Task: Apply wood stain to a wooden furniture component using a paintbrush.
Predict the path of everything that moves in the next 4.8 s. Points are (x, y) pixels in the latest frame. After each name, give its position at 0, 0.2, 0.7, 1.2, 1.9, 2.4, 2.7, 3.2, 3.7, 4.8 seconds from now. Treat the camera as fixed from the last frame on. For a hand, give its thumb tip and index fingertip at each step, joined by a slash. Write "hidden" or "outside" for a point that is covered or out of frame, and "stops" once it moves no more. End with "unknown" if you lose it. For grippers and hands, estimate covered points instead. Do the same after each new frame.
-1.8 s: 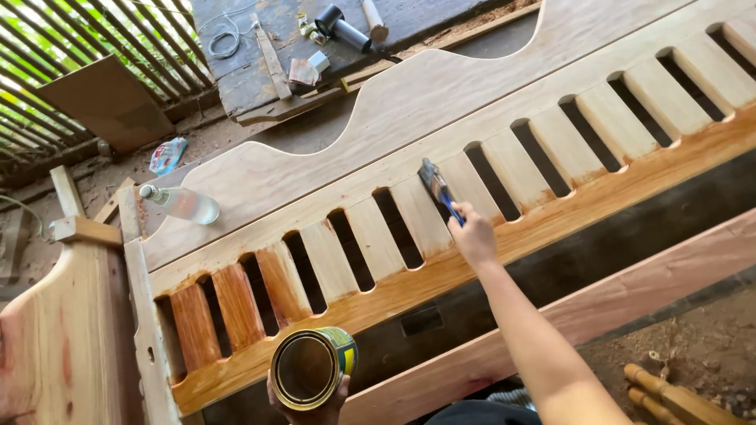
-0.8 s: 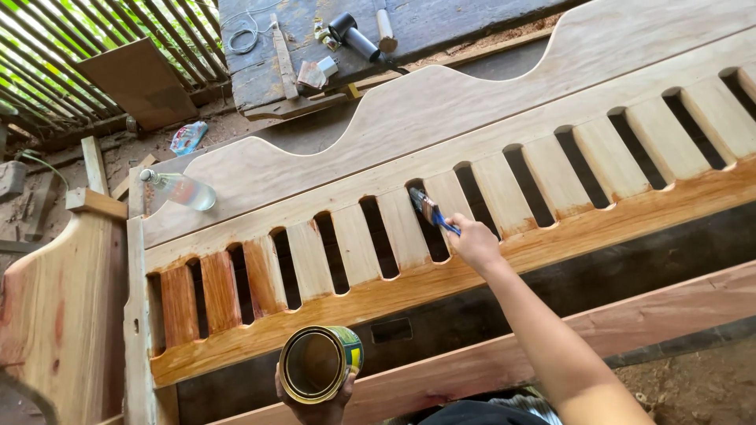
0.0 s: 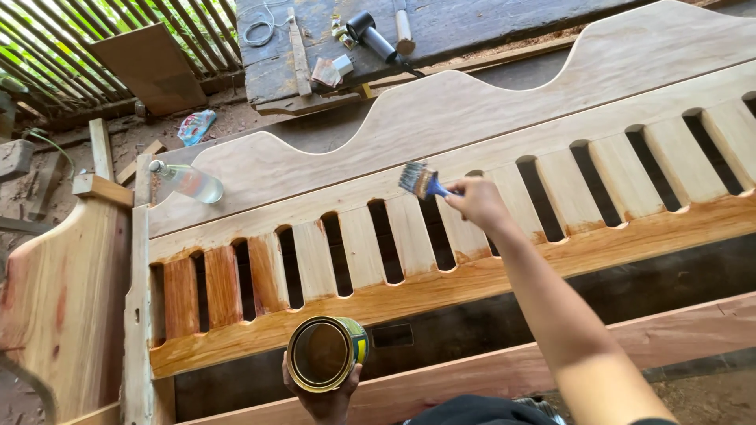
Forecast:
blue-handled paintbrush: (432, 185) (461, 175) (442, 177) (437, 199) (438, 202) (434, 204) (427, 204) (442, 199) (451, 186) (495, 191)
open can of wood stain: (326, 352) (324, 353) (323, 342) (326, 336) (325, 330) (322, 328) (324, 329) (333, 322) (343, 307) (344, 309)
left hand: (358, 367)/(288, 357) (357, 367)/(287, 358) (355, 357)/(286, 349) (358, 352)/(290, 339) (356, 349)/(288, 334) (353, 346)/(286, 332) (357, 346)/(289, 331) (364, 340)/(299, 322) (373, 326)/(312, 303) (374, 327)/(310, 309)
right hand: (448, 194)/(450, 188) (474, 181)/(474, 174) (451, 168)/(457, 164) (443, 205)/(444, 198) (441, 214)/(448, 211) (427, 222)/(438, 228) (424, 220)/(432, 223) (441, 204)/(450, 206) (453, 192)/(460, 191) (495, 213)/(503, 210)

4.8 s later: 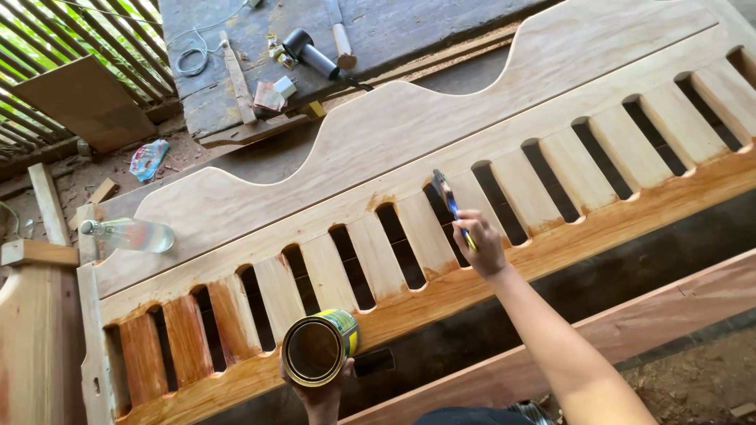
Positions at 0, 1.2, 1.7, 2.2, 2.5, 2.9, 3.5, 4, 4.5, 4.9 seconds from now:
blue-handled paintbrush: (451, 204) (446, 201) (438, 202) (443, 192) (445, 208) (432, 207) (443, 186) (440, 205) (459, 183) (354, 224)
right hand: (455, 226)/(461, 223) (445, 214)/(454, 214) (434, 214)/(441, 220) (443, 203)/(453, 207) (446, 227)/(453, 228) (433, 224)/(438, 223) (447, 192)/(457, 192) (436, 224)/(443, 228) (464, 186)/(472, 189) (360, 237)/(365, 238)

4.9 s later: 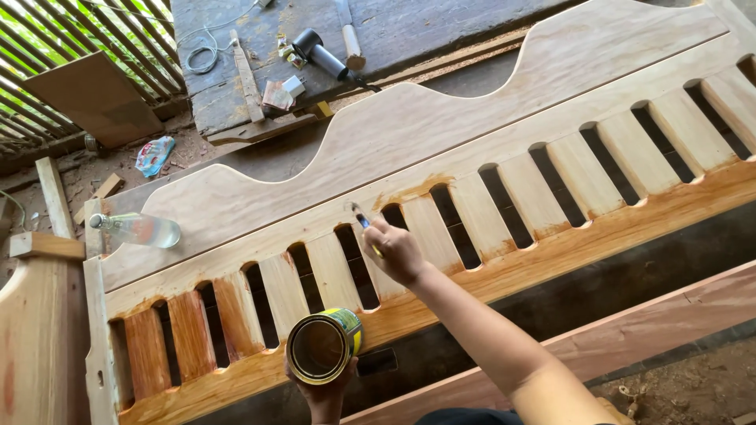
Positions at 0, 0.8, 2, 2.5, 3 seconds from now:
blue-handled paintbrush: (364, 223) (507, 174) (512, 184) (525, 183) (529, 188)
left hand: (356, 359)/(289, 350) (330, 369)/(288, 341) (350, 360)/(286, 345) unknown
right hand: (370, 237)/(374, 237) (521, 181)/(529, 182) (516, 188)/(523, 192) (541, 185)/(549, 189) (532, 200)/(548, 203)

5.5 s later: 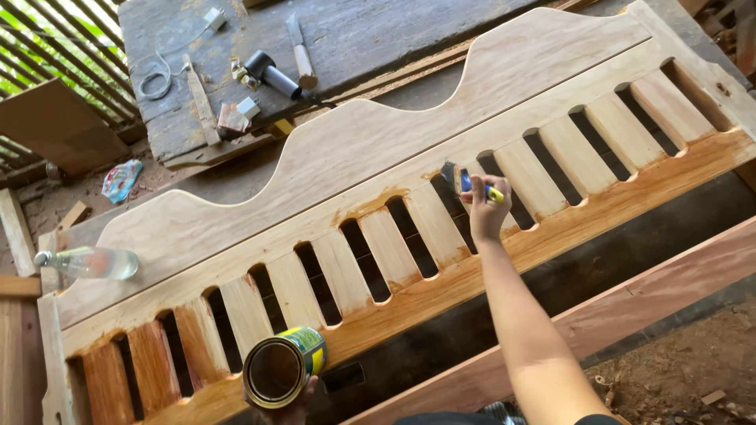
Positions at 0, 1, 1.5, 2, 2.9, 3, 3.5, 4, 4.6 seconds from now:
blue-handled paintbrush: (467, 183) (445, 182) (391, 255) (385, 256) (345, 250) (336, 261) (283, 382) (292, 396) (330, 398)
open can of wood stain: (283, 367) (282, 366) (304, 354) (335, 354) (296, 367) (297, 365) (293, 378) (301, 393) (337, 375)
left hand: (315, 380)/(246, 375) (317, 376)/(252, 371) (336, 372)/(274, 352) (363, 377)/(301, 349) (330, 384)/(261, 364) (330, 381)/(261, 364) (329, 391)/(262, 375) (342, 402)/(263, 401) (372, 382)/(297, 387)
right hand: (472, 180)/(477, 185) (447, 175)/(453, 177) (411, 234)/(418, 231) (394, 257)/(402, 254) (350, 251)/(356, 249) (348, 253)/(356, 249) (282, 373)/(286, 361) (279, 408)/(284, 391) (321, 406)/(322, 385)

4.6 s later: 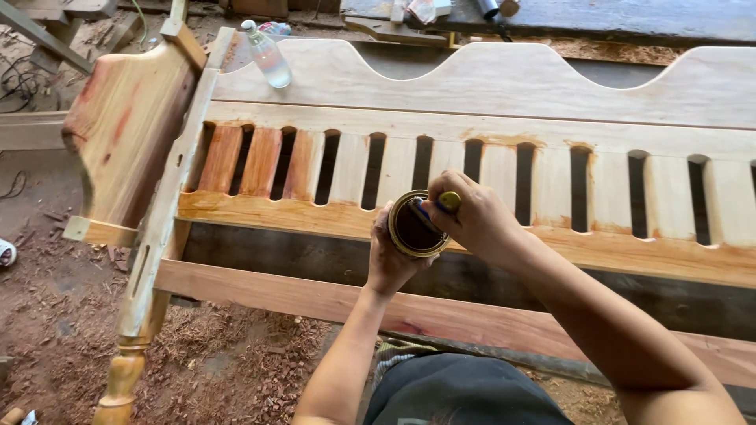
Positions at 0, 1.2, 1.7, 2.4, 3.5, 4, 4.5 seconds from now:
blue-handled paintbrush: (435, 208) (640, 206) (687, 174) (665, 169) (652, 187) (664, 171) (670, 157)
open can of wood stain: (418, 224) (490, 219) (464, 221) (459, 225) (451, 231) (457, 226) (457, 223)
left hand: (438, 251)/(388, 209) (505, 250)/(472, 201) (484, 248)/(442, 208) (479, 252)/(435, 210) (469, 256)/(437, 213) (475, 252)/(431, 213) (475, 251)/(432, 212)
right hand: (425, 209)/(434, 195) (660, 193)/(664, 186) (692, 190)/(713, 189) (656, 184)/(673, 185) (662, 197)/(670, 199) (678, 183)/(683, 186) (664, 171)/(680, 176)

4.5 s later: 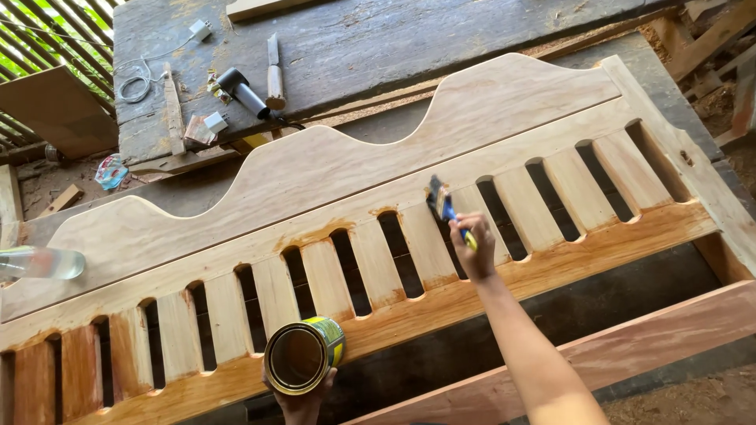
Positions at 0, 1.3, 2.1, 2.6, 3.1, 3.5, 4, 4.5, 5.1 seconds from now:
blue-handled paintbrush: (449, 209) (454, 206) (404, 230) (368, 299) (390, 286) (434, 295) (509, 215) (499, 204) (501, 206)
open can of wood stain: (302, 354) (301, 357) (300, 356) (348, 306) (379, 296) (382, 290) (354, 309) (369, 316) (366, 317)
left hand: (335, 371)/(268, 360) (335, 372)/(267, 360) (334, 371)/(267, 358) (369, 319)/(314, 293) (390, 313)/(350, 280) (394, 308)/(351, 275) (381, 331)/(324, 300) (397, 337)/(342, 303) (390, 344)/(332, 308)
right hand: (452, 222)/(463, 224) (453, 221)/(462, 223) (409, 234)/(416, 234) (369, 291)/(377, 288) (382, 289)/(388, 282) (431, 285)/(442, 282) (518, 223)/(528, 222) (507, 214)/(516, 215) (518, 213)/(525, 215)

